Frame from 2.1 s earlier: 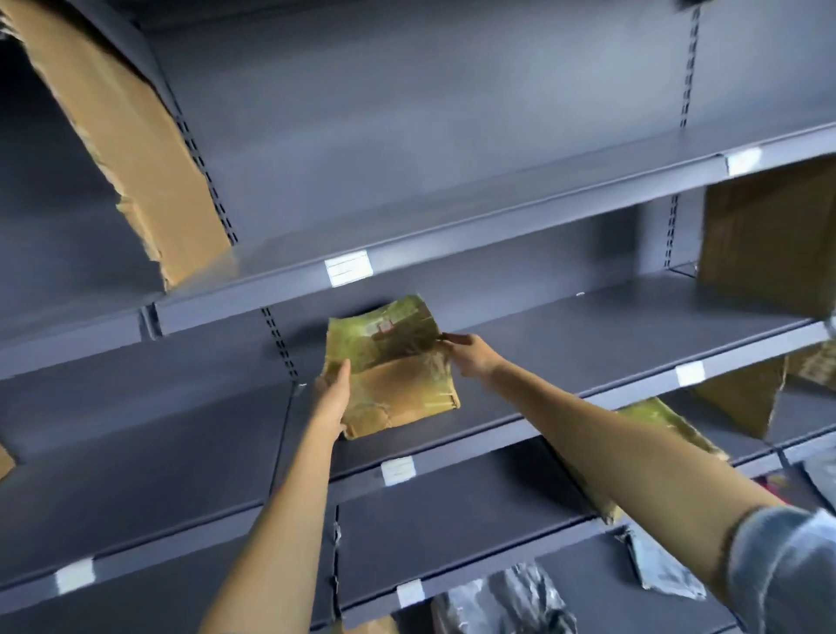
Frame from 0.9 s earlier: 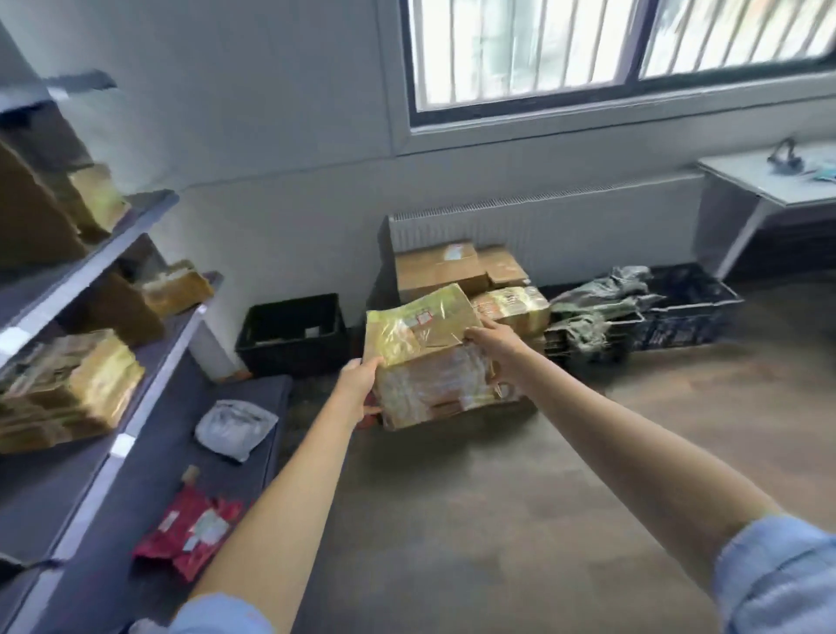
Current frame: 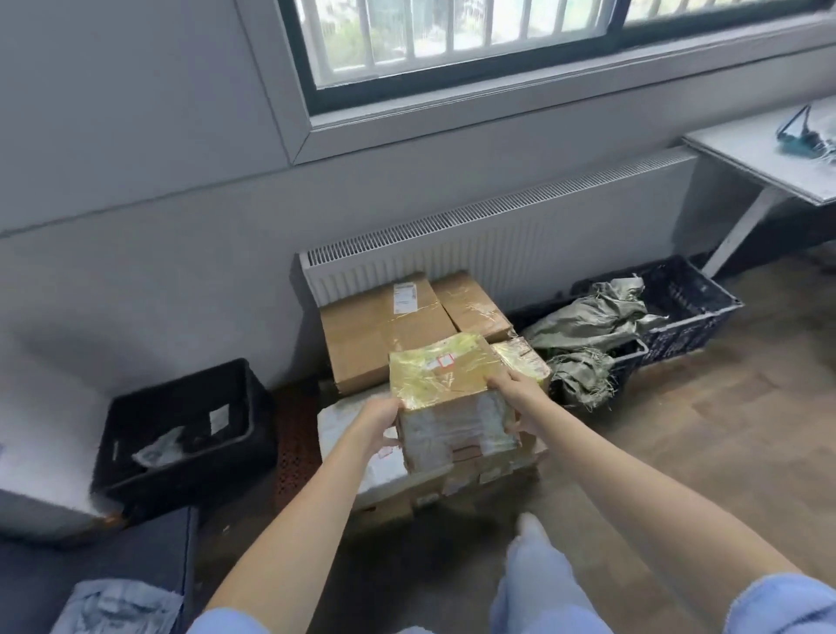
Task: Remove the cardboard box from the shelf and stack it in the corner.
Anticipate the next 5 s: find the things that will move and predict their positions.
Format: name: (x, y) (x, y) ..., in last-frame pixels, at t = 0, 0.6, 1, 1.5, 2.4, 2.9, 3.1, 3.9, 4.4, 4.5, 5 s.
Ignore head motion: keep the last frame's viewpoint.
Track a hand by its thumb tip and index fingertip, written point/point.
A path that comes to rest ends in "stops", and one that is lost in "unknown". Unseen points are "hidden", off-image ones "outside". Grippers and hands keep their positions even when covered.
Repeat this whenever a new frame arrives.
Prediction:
small cube box with yellow tape: (451, 392) (496, 296) (461, 278) (465, 271) stops
left hand: (404, 408)/(414, 408) (483, 298)/(475, 300) (452, 279)/(437, 278) (413, 304)/(408, 310) unknown
right hand: (486, 379)/(489, 376) (526, 278)/(530, 275) (488, 277)/(492, 267) (425, 286)/(412, 269) unknown

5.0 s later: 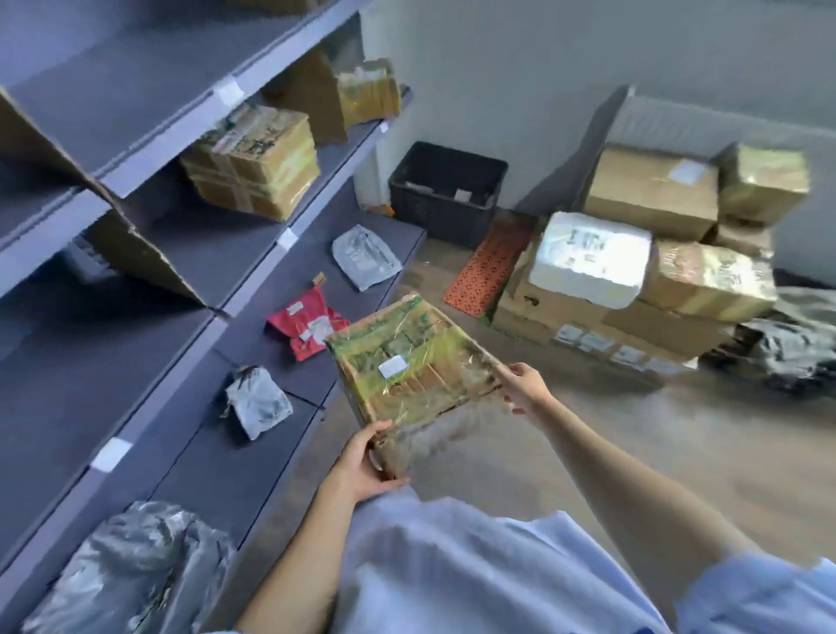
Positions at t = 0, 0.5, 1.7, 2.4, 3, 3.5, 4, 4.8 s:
large green-printed taped box: (415, 376) (607, 228) (670, 136) (676, 156) stops
left hand: (397, 426)/(402, 434) (573, 248)/(570, 265) (652, 158)/(642, 169) (670, 141)/(662, 153) (473, 255)/(470, 259) (330, 560)/(315, 566) outside unknown
right hand: (492, 366)/(491, 378) (686, 249)/(683, 284) (723, 113)/(725, 132) (702, 127)/(701, 134) (487, 175)/(505, 172) (305, 405)/(315, 405) (63, 603)/(84, 603) unknown

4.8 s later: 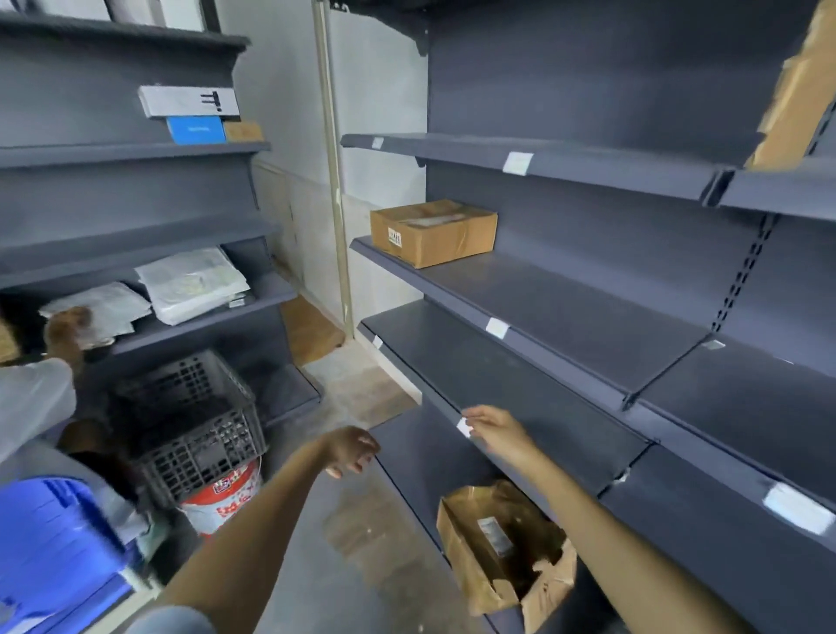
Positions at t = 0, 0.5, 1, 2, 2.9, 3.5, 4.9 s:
brown cardboard box labelled 0448: (434, 231) (434, 231) (421, 231) (621, 356) hidden hidden hidden
left hand: (370, 450)/(376, 446) (365, 275)/(370, 277) (370, 203)/(363, 206) (545, 307)/(548, 308) unknown
right hand: (474, 424)/(460, 417) (434, 265)/(431, 262) (424, 219)/(452, 231) (637, 395)/(650, 413) unknown

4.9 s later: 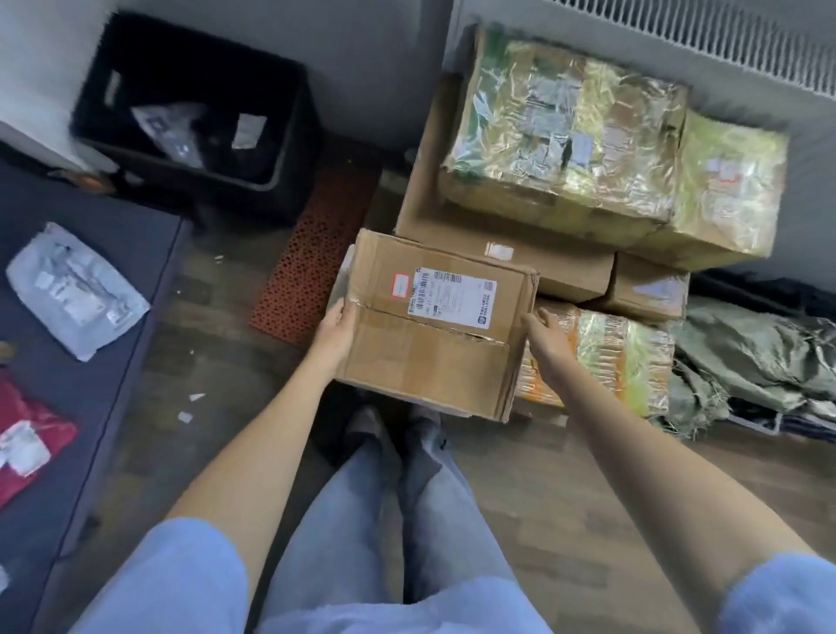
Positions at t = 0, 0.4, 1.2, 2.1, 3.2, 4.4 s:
brown cardboard box labelled 0448: (435, 324) (422, 337) stops
cardboard box with black characters and red-lettered tape: outside outside outside outside outside (703, 407)
left hand: (354, 298)/(353, 296) (267, 336)/(275, 334) outside outside outside (723, 489)/(654, 458)
right hand: (521, 315)/(539, 308) (448, 312)/(454, 295) outside outside outside (756, 353)/(725, 346)

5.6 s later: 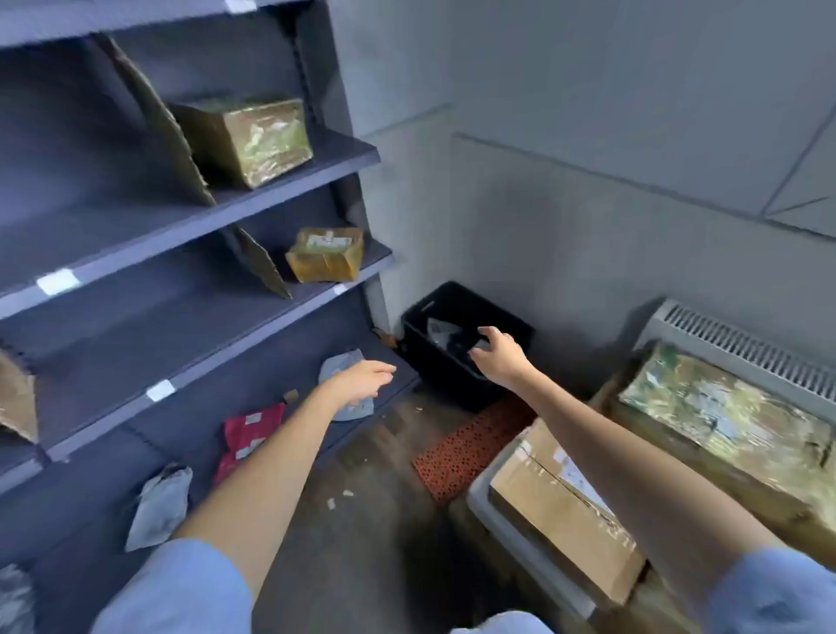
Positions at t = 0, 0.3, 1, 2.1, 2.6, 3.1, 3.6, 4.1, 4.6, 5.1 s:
oblong box wrapped in yellow-green tape: (248, 139) (248, 139) (250, 133) (439, 288) (558, 441) (638, 485) (625, 477) stops
small amber tape-wrapped package: (325, 254) (325, 254) (325, 254) (325, 254) (325, 254) (325, 254) (325, 254) (325, 254) (325, 249) (343, 250)
left hand: (387, 374)/(395, 369) (255, 363)/(268, 353) (240, 125)/(217, 142) (413, 296)/(414, 298) (514, 458)/(518, 461) (594, 481)/(589, 468) (552, 422)/(547, 410) (364, 295)/(363, 291) (342, 247)/(345, 280) (362, 259)/(367, 276)
right hand: (472, 351)/(480, 330) (354, 364)/(360, 347) (297, 97)/(308, 110) (476, 299)/(487, 301) (603, 473)/(602, 475) (668, 569)/(669, 558) (637, 434)/(652, 427) (437, 305)/(438, 304) (414, 286)/(411, 288) (417, 285)/(415, 290)

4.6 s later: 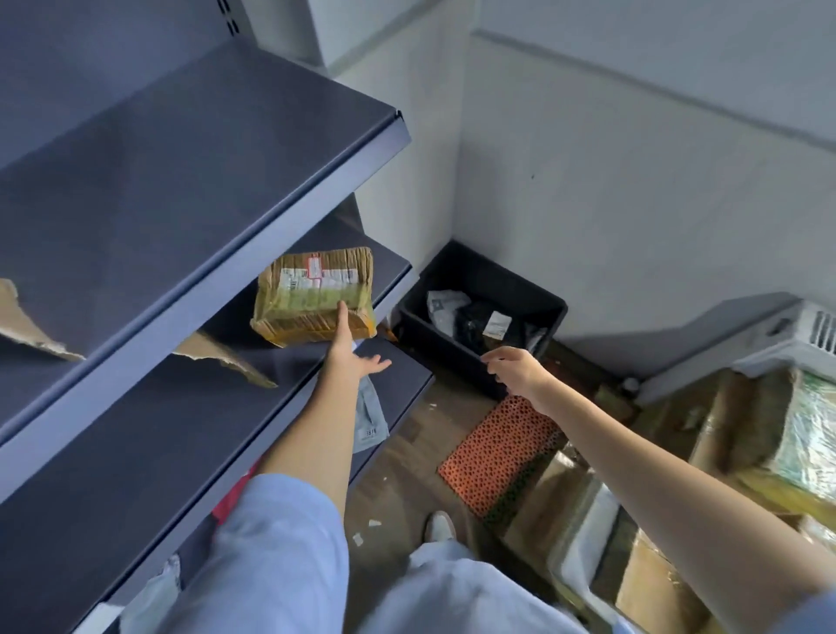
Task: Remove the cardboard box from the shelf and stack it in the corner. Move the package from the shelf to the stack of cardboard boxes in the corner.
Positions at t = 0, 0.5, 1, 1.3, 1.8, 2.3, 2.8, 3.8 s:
small amber tape-wrapped package: (315, 295) (349, 298) (668, 388) outside outside outside hidden hidden
left hand: (348, 297)/(354, 335) (388, 316)/(393, 329) (654, 423)/(625, 419) (827, 494)/(774, 477) (779, 523)/(738, 504) (658, 575)/(623, 563) (462, 531)/(472, 540) (371, 446)/(372, 429)
right hand: (493, 365)/(480, 360) (500, 368)/(490, 365) (685, 425)/(664, 434) outside outside (792, 472)/(805, 478) (580, 471)/(573, 472) (438, 465)/(434, 456)

